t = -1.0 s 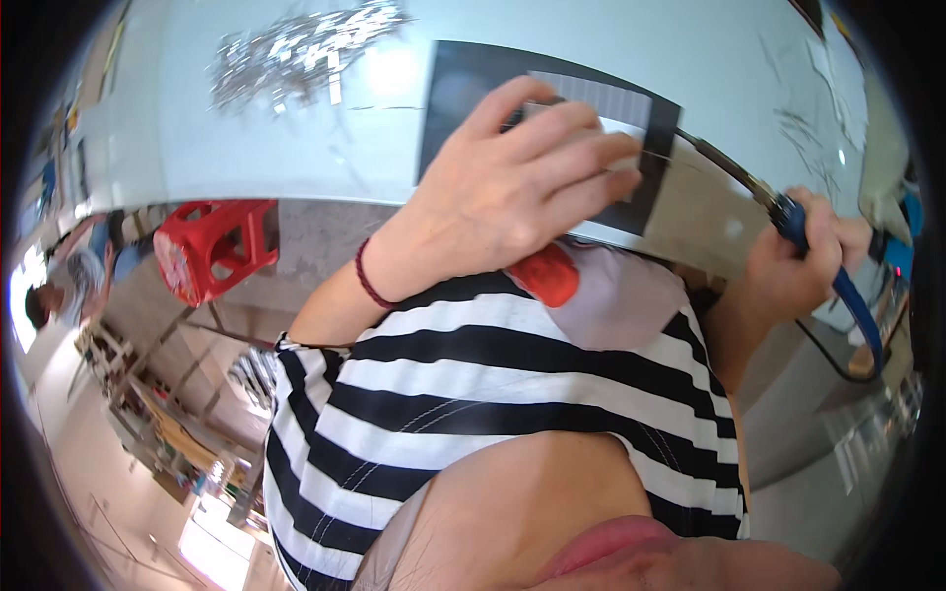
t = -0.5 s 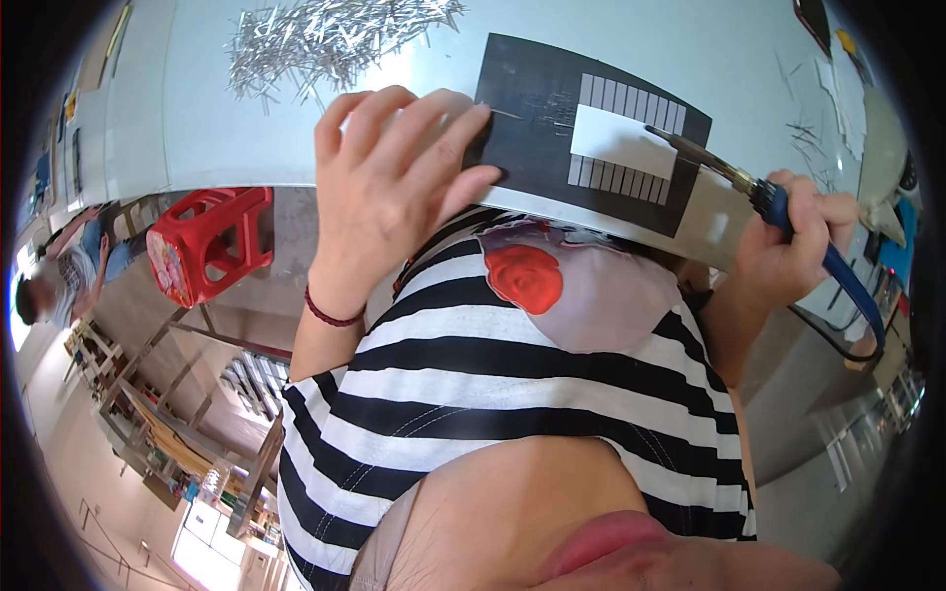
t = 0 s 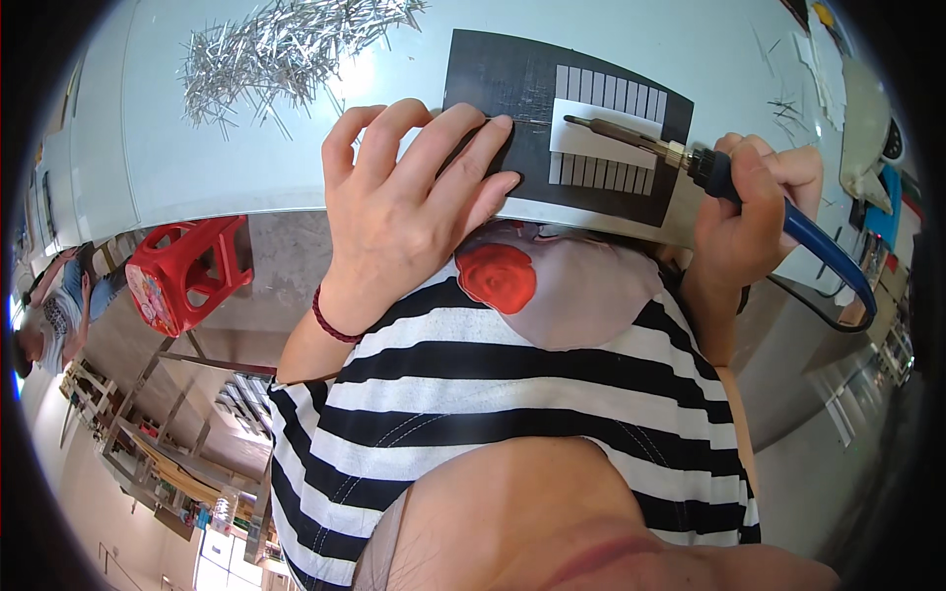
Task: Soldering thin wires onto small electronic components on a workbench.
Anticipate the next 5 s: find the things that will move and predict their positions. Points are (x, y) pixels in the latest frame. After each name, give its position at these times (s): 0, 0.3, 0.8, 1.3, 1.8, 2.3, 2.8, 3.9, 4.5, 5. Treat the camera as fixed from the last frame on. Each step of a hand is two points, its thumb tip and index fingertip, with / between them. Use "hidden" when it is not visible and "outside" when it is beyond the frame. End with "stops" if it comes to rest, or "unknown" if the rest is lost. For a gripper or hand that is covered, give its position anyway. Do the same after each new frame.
blue-handled soldering iron: (707, 168) (687, 166) (673, 165) (669, 165) (660, 147) (752, 140) (774, 136) (825, 201) (775, 166) (738, 146)
gray striped component with white band: (606, 133) (606, 133) (606, 133) (606, 133) (606, 133) (606, 133) (540, 160) outside stops
left hand: (498, 173)/(493, 128) (490, 177)/(494, 129) (491, 177)/(495, 128) (491, 180)/(495, 130) (395, 188)/(380, 148) (379, 103)/(383, 57) (509, 206)/(537, 173) unknown
right hand: (739, 146)/(761, 183) (719, 139)/(742, 177) (692, 140)/(725, 172) (688, 136)/(721, 174) (676, 105)/(711, 154) (772, 150)/(785, 153) (799, 166)/(800, 130) (790, 219)/(805, 193) (713, 178)/(749, 167) (695, 176)/(725, 161)

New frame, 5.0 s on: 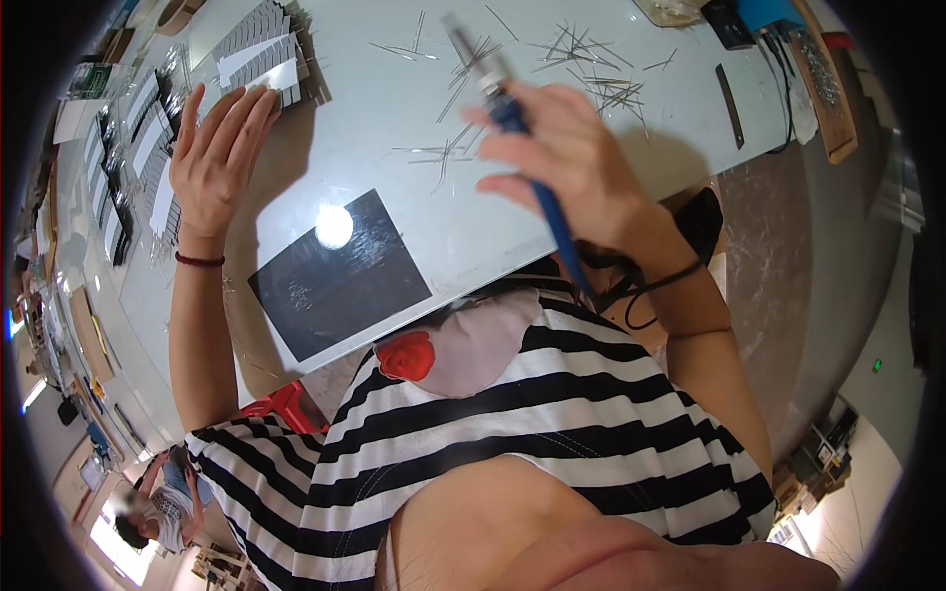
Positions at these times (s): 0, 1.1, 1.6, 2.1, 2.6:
blue-handled soldering iron: (506, 111) (468, 132) (464, 126) (447, 136) (433, 141)
gray striped component with white band: hidden (352, 247) (362, 240) (371, 236) (358, 238)
thin silver wire: hidden (438, 186) (429, 191) (429, 193) (412, 212)
left hand: (266, 114)/(271, 86) (390, 299)/(361, 258) (394, 285)/(373, 251) (395, 278)/(383, 248) (387, 281)/(376, 246)
right hand: (497, 174)/(500, 139) (467, 185)/(446, 179) (461, 189)/(436, 175) (457, 199)/(433, 187) (445, 205)/(422, 193)

